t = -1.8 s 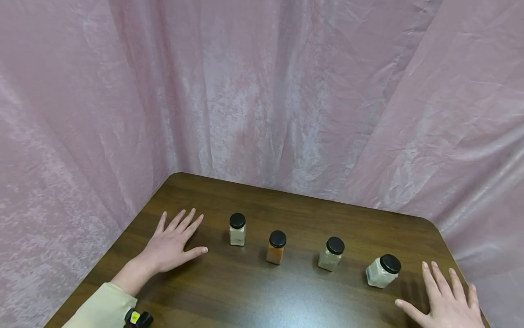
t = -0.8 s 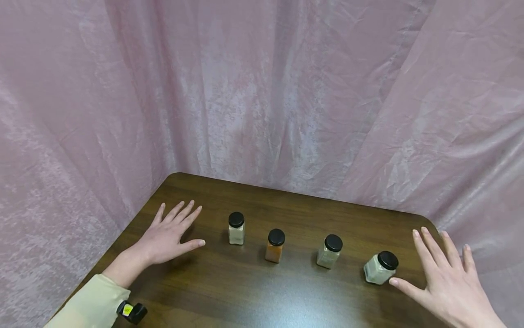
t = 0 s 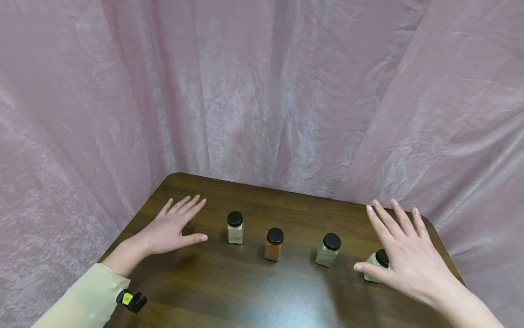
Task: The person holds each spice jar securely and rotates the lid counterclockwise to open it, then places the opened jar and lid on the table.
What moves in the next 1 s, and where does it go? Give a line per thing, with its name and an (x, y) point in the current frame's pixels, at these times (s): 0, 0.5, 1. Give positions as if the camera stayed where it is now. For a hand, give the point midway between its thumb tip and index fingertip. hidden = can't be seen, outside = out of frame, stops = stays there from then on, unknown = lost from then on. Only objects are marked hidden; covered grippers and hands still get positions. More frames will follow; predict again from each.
left hand: (203, 217) (205, 215) (214, 219)
right hand: (358, 237) (319, 225) (288, 211)

